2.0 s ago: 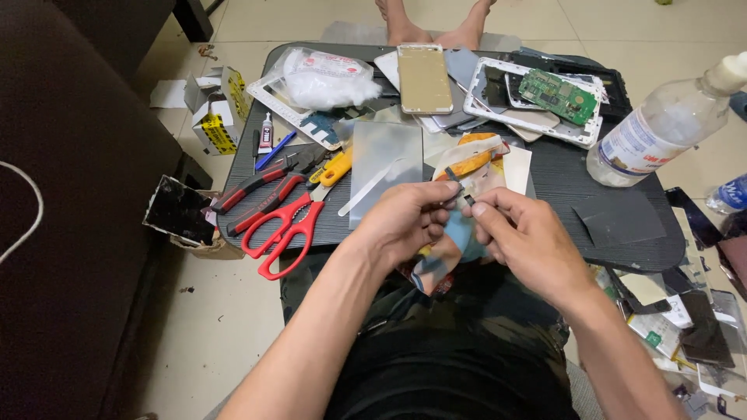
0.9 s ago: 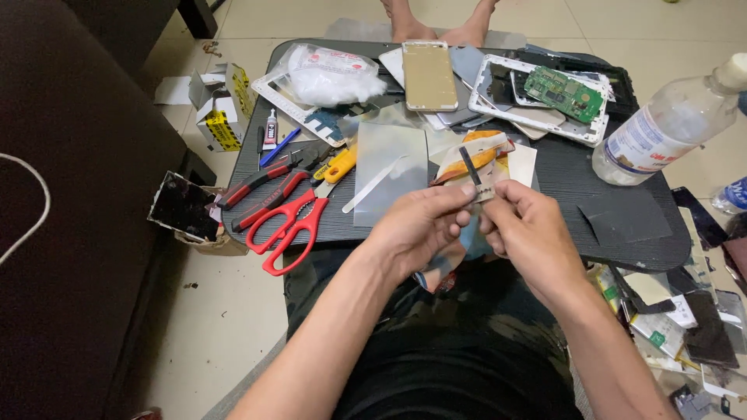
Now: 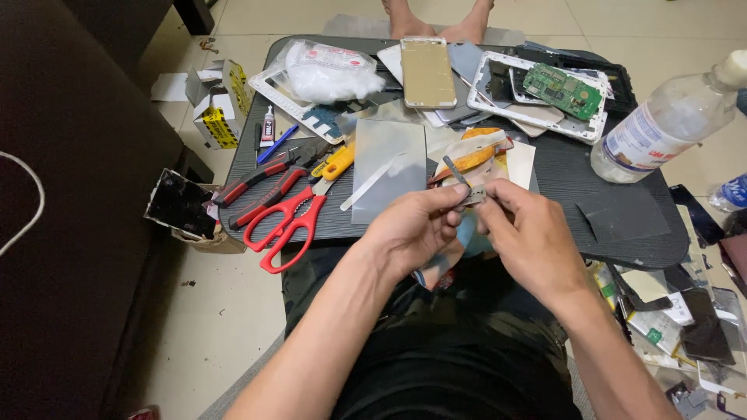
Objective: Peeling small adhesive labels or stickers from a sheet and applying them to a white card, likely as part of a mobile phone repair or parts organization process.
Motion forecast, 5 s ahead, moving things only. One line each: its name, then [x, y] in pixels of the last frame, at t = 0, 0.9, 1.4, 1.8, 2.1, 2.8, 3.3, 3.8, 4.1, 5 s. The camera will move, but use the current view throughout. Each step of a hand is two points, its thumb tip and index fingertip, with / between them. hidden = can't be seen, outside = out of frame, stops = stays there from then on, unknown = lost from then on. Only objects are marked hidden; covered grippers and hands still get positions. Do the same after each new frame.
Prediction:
double-edge razor blade: [474, 196] [448, 171] [454, 180] [451, 183] [448, 178] [372, 156] [363, 153] [417, 167] [406, 161] [462, 186]
short black tape strip: [456, 171] [473, 180] [472, 180] [493, 169] [594, 171] hidden hidden hidden hidden hidden
translucent gray film sheet: [389, 170] [389, 170] [389, 170] [389, 170] [389, 170] [389, 170] [382, 150] [485, 154] [475, 188] [495, 201]
left hand: [465, 191]/[467, 194] [438, 167]/[440, 168] [446, 173]/[444, 176] [445, 174]/[443, 175] [433, 175]/[442, 173] [366, 158]/[359, 151] [355, 152]/[351, 148] [406, 163]/[404, 160] [391, 157]/[395, 156] [448, 186]/[452, 185]
right hand: [489, 199]/[475, 210] [480, 201]/[463, 222] [488, 187]/[485, 191] [484, 186]/[491, 176] [581, 187]/[575, 192] [452, 181]/[458, 175] [416, 154]/[432, 136] [523, 147]/[518, 148] [520, 162]/[513, 159] [523, 160]/[520, 142]

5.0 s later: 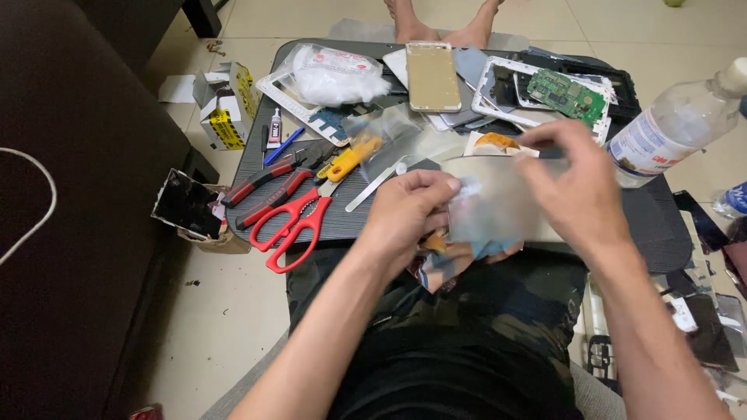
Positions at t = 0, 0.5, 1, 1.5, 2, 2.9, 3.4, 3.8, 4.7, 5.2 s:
double-edge razor blade: [466, 188] [487, 193] [486, 199] [499, 206] [496, 216] [494, 217] [491, 214] [490, 212] [494, 214] [486, 204]
translucent gray film sheet: [500, 201] [512, 189] [521, 181] [559, 164] [539, 199] [538, 204] [539, 208] [552, 214] stops
left hand: [451, 187]/[455, 186] [475, 189]/[468, 191] [475, 202]/[471, 199] [486, 208]/[483, 206] [484, 216]/[484, 215] [482, 218]/[486, 218] [479, 213]/[484, 214] [480, 212]/[485, 213] [480, 215]/[484, 214] [474, 205]/[475, 205]
right hand: [526, 162]/[523, 145] [499, 207]/[489, 217] [518, 204]/[519, 214] [523, 201]/[524, 199] [522, 208]/[521, 212] [519, 209]/[519, 210] [515, 210]/[513, 209] [522, 212]/[516, 212] [518, 216]/[515, 212] [522, 212]/[517, 212]

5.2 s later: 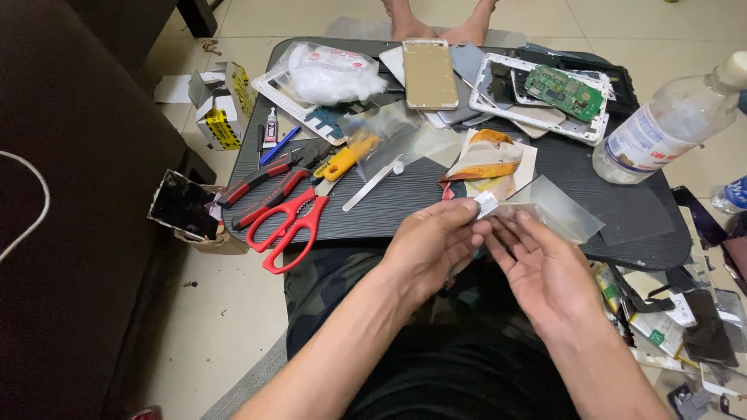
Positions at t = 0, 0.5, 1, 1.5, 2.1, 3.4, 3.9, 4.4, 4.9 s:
double-edge razor blade: [484, 204] [449, 200] hidden hidden [447, 204] stops
translucent gray film sheet: [549, 209] [551, 207] [538, 203] [534, 198] [530, 158] [564, 159] [568, 159] [568, 168] [573, 221]
left hand: [472, 205]/[474, 205] [448, 198]/[446, 189] [473, 208]/[478, 201] [474, 210]/[475, 204] [481, 205]/[483, 211] [415, 172]/[425, 185] [370, 158]/[382, 163] [359, 154]/[373, 159] [416, 165]/[430, 169]
right hand: [521, 211]/[516, 212] [532, 199]/[519, 196] [514, 203]/[501, 202] [547, 198]/[495, 189] [522, 198]/[510, 191] [591, 192]/[561, 172] [608, 189]/[583, 169] [613, 199]/[592, 183] [525, 191]/[498, 194]

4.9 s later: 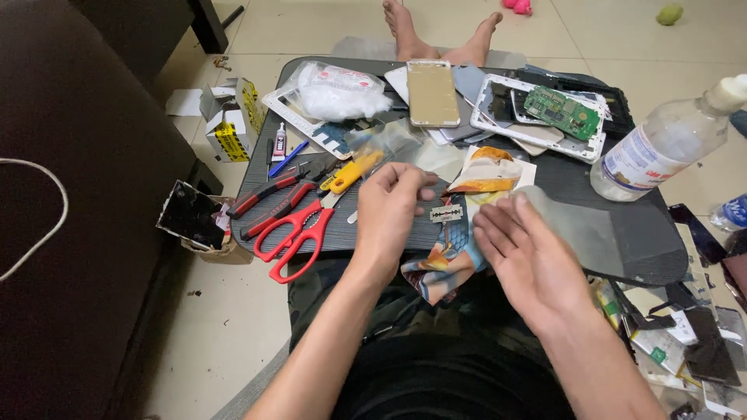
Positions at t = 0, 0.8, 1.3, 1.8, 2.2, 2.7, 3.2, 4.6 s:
translucent gray film sheet: [571, 231] [544, 207] [546, 207] [536, 213] [539, 215] [518, 218] [520, 221] [523, 229]
left hand: [418, 175]/[432, 180] [399, 179]/[391, 139] [488, 213]/[473, 193] [478, 208]/[478, 210] [448, 193]/[451, 193] [445, 199]/[454, 185] [437, 204]/[455, 191] [439, 221]/[437, 205]
right hand: [524, 201]/[498, 204] [524, 197]/[508, 202] [501, 207]/[493, 208] [506, 202]/[491, 210] [514, 204]/[498, 214] [485, 217]/[469, 240] [484, 242]/[478, 263] [686, 207]/[668, 223]

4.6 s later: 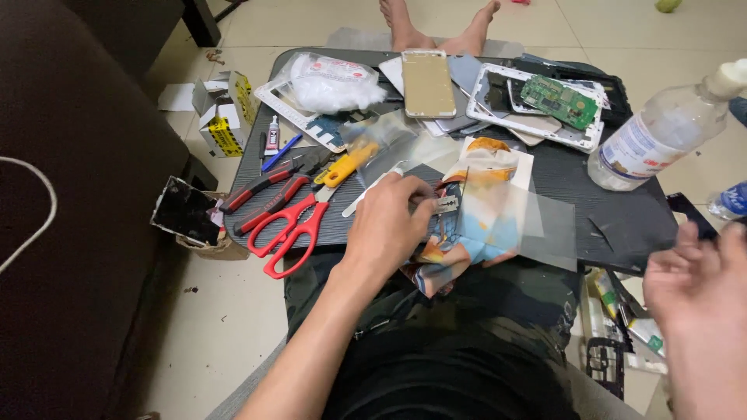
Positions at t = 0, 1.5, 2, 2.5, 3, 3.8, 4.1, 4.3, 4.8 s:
double-edge razor blade: [446, 204] [458, 180] [456, 200] stops
translucent gray film sheet: [518, 222] [502, 168] [521, 165] [514, 164] [502, 169] stops
left hand: [433, 215]/[432, 198] [447, 182]/[447, 182] [445, 193]/[447, 192] [447, 199]/[450, 198] [447, 197]/[450, 197] stops
right hand: [682, 197]/[664, 214] [484, 168]/[477, 170] [478, 175]/[468, 184] [469, 183]/[464, 203] [467, 180]/[463, 201] [466, 184]/[462, 208] [465, 184]/[462, 210] [463, 184]/[462, 210] [459, 185]/[457, 208]

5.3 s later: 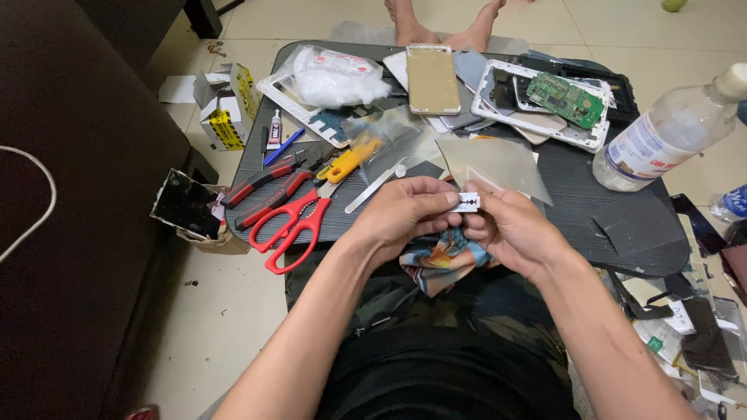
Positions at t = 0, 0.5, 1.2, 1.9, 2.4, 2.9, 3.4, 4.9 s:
translucent gray film sheet: [494, 168] [493, 167] [507, 161] [501, 161] [499, 162] [501, 164] [490, 160] [497, 158]
right hand: [469, 181]/[466, 199] [466, 182]/[466, 200] [470, 182]/[467, 210] [463, 185]/[461, 216] [471, 184]/[465, 208] [473, 188]/[469, 203] [467, 192]/[464, 208] [467, 194]/[466, 210]

